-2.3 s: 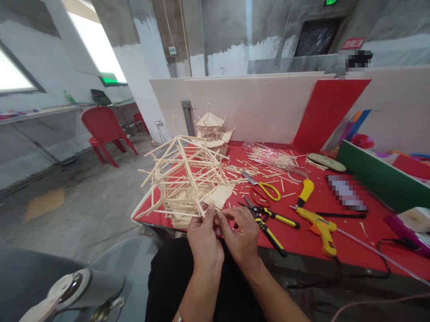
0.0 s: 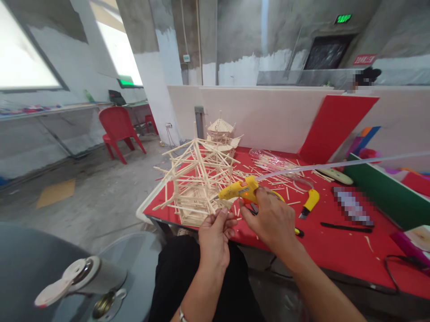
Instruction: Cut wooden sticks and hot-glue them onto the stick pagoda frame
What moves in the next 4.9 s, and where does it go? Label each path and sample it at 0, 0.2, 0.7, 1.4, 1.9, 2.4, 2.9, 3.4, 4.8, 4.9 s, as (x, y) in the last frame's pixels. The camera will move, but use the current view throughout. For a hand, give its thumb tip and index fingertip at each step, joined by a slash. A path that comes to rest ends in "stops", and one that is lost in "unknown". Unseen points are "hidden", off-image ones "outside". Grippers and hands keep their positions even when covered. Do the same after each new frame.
yellow hot glue gun: (243, 189) (242, 189) (242, 189) (242, 189) (242, 189) (242, 190) (246, 192) (252, 196) stops
right hand: (245, 200)/(254, 191) (245, 201)/(253, 191) (247, 202)/(253, 192) (248, 202)/(252, 194) (249, 201)/(253, 195) (248, 202)/(254, 196) (251, 203)/(257, 198) (258, 208)/(262, 200) (260, 210)/(263, 204) (261, 211)/(264, 206)

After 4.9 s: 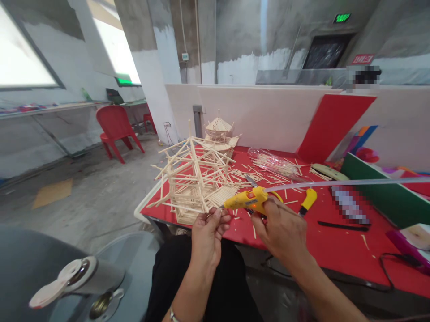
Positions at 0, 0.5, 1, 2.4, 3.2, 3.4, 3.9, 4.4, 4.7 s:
yellow hot glue gun: (251, 199) (253, 200) (254, 200) (325, 232) (321, 235) stops
left hand: (223, 210)/(216, 209) (224, 207)/(219, 208) (224, 207)/(219, 208) (227, 206)/(225, 213) (212, 210)/(213, 217) (217, 210)/(215, 216) (215, 205)/(213, 215) stops
right hand: (258, 210)/(261, 205) (261, 211)/(264, 206) (262, 211)/(265, 206) (313, 240)/(319, 244) (264, 230)/(262, 232) (222, 215)/(218, 217) (222, 209)/(219, 217) stops

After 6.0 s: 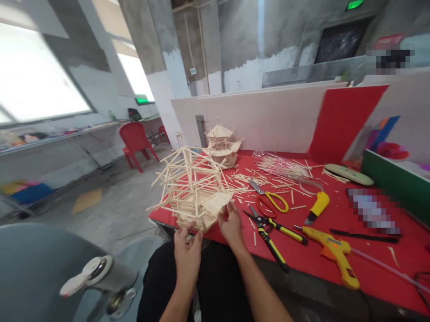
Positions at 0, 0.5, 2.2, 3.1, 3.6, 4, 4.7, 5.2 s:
unfinished stick pagoda frame: (191, 190) (201, 189) (206, 189) (202, 184) stops
long wooden stick: hidden hidden hidden hidden hidden hidden (280, 213) (221, 233)

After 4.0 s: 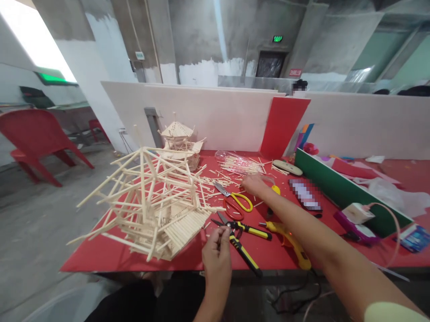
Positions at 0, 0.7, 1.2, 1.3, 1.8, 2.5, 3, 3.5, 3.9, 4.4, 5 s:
long wooden stick: hidden (254, 226) (189, 277) (186, 276) (176, 264) (178, 265) (179, 259) (178, 258) stops
right hand: (242, 188)/(242, 181) (253, 228)/(242, 218) (201, 316)/(196, 297) (198, 314)/(194, 299) (188, 289)/(183, 292) (187, 285)/(184, 298) (189, 277)/(185, 284) (184, 270)/(178, 273) (182, 267)/(175, 271) (181, 265)/(175, 275) (181, 264)/(175, 278)

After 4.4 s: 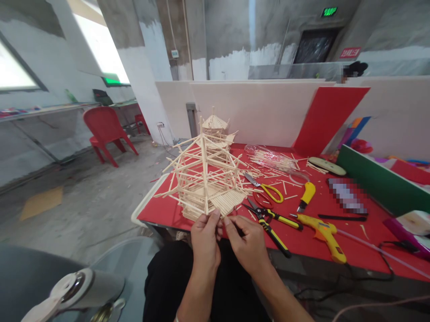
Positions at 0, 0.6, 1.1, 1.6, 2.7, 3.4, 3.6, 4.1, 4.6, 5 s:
long wooden stick: (222, 216) (222, 216) (222, 215) (222, 215) (231, 234) (222, 215) stops
left hand: (220, 209)/(218, 219) (220, 209)/(218, 219) (220, 209)/(217, 220) (221, 209)/(218, 219) (239, 238)/(234, 241) (222, 212)/(219, 221) stops
right hand: (227, 221)/(221, 228) (227, 220)/(221, 230) (226, 221)/(221, 229) (227, 220)/(221, 229) (244, 242)/(237, 253) (226, 222)/(222, 229) stops

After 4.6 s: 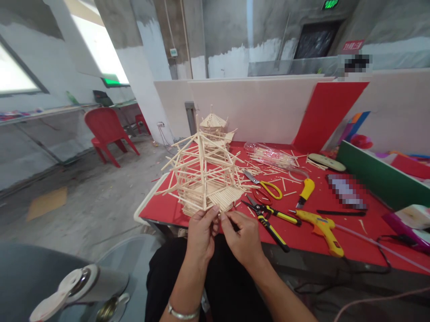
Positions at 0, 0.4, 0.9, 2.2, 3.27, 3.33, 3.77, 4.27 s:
black and yellow cutting pliers: (267, 216) (267, 216) (267, 216) (267, 216) (283, 220) (292, 223) (286, 228) (280, 221)
long wooden stick: (220, 210) (219, 210) (220, 211) (241, 242) (246, 207) (247, 206) (255, 200) (258, 199)
left hand: (220, 206)/(215, 217) (219, 206)/(215, 218) (220, 206)/(216, 218) (247, 245)/(243, 247) (247, 207)/(243, 211) (249, 207)/(244, 210) (256, 201)/(253, 207) (259, 198)/(258, 203)
right hand: (224, 217)/(219, 223) (223, 217)/(218, 223) (223, 217)/(218, 224) (252, 247)/(259, 261) (280, 224)/(288, 234) (295, 218)/(289, 233) (296, 251)/(282, 242) (289, 241)/(277, 230)

